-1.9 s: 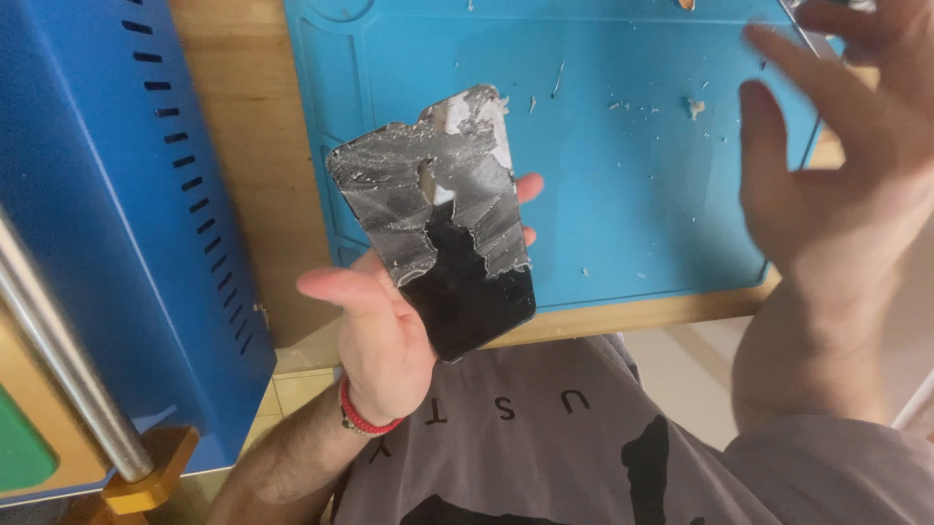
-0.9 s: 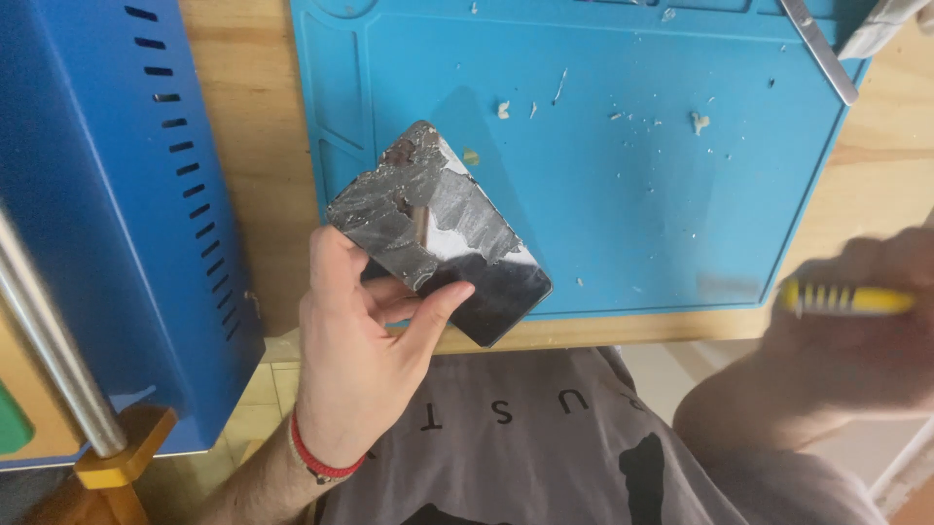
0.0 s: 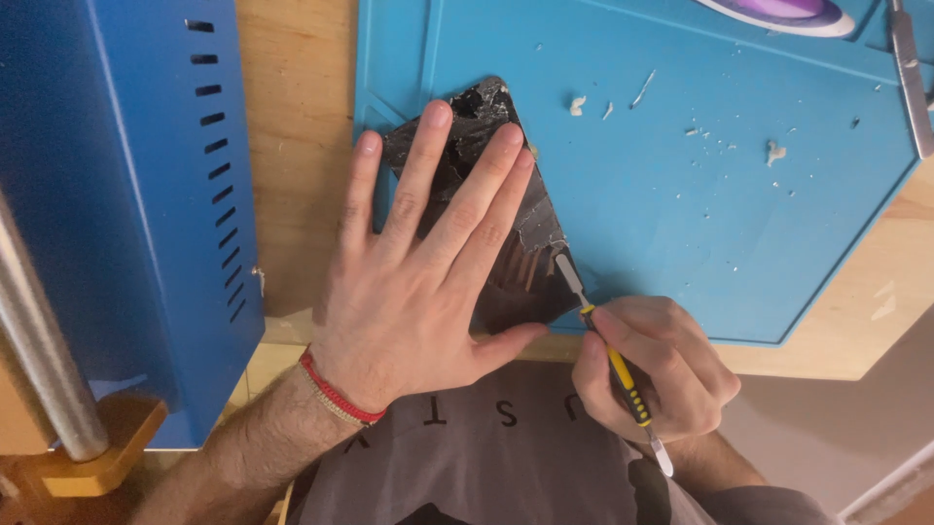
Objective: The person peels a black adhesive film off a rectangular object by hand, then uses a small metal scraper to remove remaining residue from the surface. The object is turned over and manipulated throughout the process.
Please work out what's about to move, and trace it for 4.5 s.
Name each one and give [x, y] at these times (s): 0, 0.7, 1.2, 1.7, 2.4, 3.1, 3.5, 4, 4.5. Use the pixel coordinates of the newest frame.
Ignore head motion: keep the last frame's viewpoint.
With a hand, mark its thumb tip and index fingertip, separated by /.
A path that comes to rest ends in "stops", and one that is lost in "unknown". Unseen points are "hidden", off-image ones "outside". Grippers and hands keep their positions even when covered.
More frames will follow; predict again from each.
left hand: [548, 320]/[530, 155] [538, 315]/[529, 153] [540, 315]/[528, 152] [531, 269]/[531, 149] [526, 270]/[526, 150] stops

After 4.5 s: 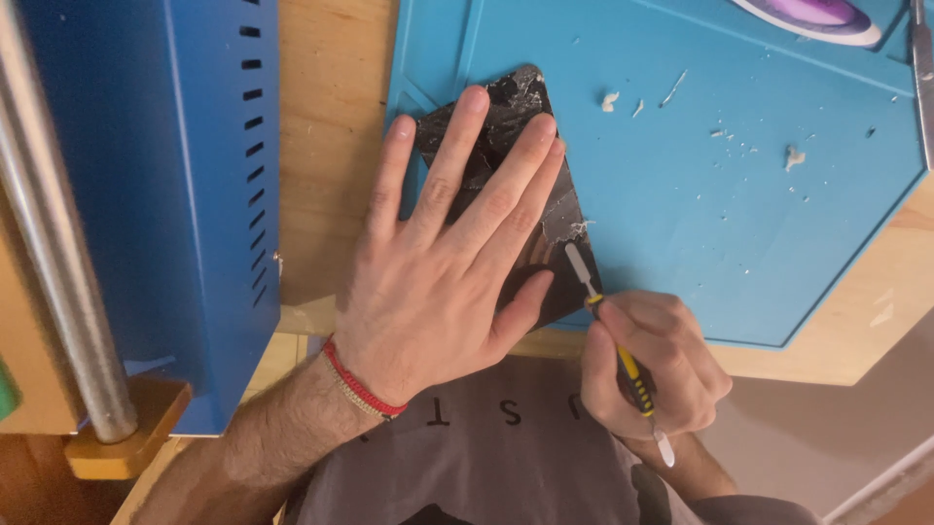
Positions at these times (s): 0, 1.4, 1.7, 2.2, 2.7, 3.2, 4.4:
metal scraper with yellow and black handle: [622, 356] [599, 352] [598, 347] [604, 353] [604, 357] [601, 360] [607, 352]
right hand: [605, 311]/[612, 311] [586, 309]/[587, 311] [585, 306]/[587, 311] [588, 313]/[591, 315] [581, 308]/[594, 319] [577, 308]/[589, 318] [584, 303]/[593, 315]

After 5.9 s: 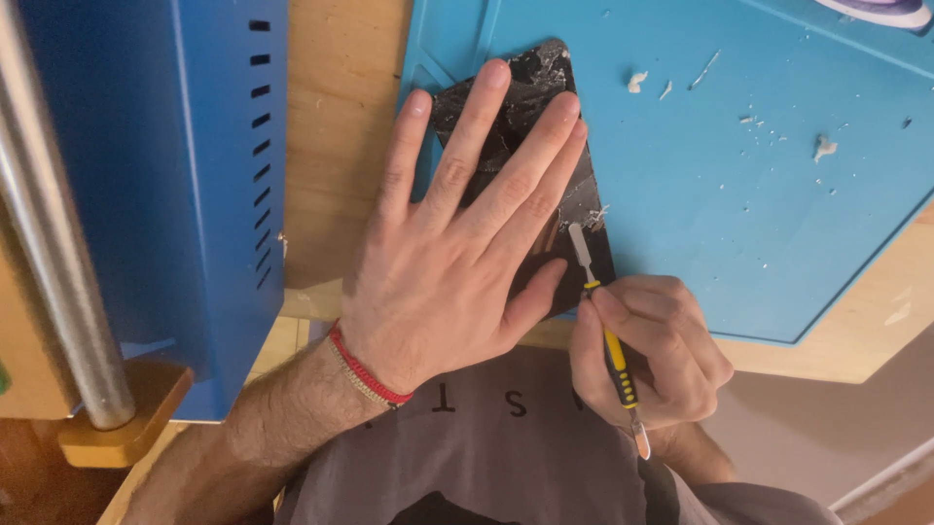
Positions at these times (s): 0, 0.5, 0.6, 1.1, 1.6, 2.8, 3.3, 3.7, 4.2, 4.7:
black phone screen panel with adhesive residue: [525, 175] [525, 175] [523, 178] [523, 178] [524, 177] [521, 177] [528, 193] [538, 195] [522, 190] [547, 180]
metal scraper with yellow and black handle: [611, 344] [609, 349] [605, 347] [605, 342] [596, 341] [612, 349] [754, 279] [765, 182] stops
left hand: [558, 253]/[582, 124] [560, 254]/[581, 123] [562, 254]/[580, 123] [559, 254]/[580, 123] [563, 251]/[582, 124] [557, 254]/[577, 125] [585, 272]/[601, 162] [587, 281]/[552, 226] [549, 397]/[576, 364] [501, 351]/[529, 349]
right hand: [592, 293]/[601, 304] [592, 297]/[598, 309] [589, 294]/[594, 304] [583, 293]/[592, 304] [580, 294]/[587, 303] [593, 297]/[600, 309] [727, 239]/[746, 236] outside [623, 226]/[483, 228] [539, 160]/[493, 178]

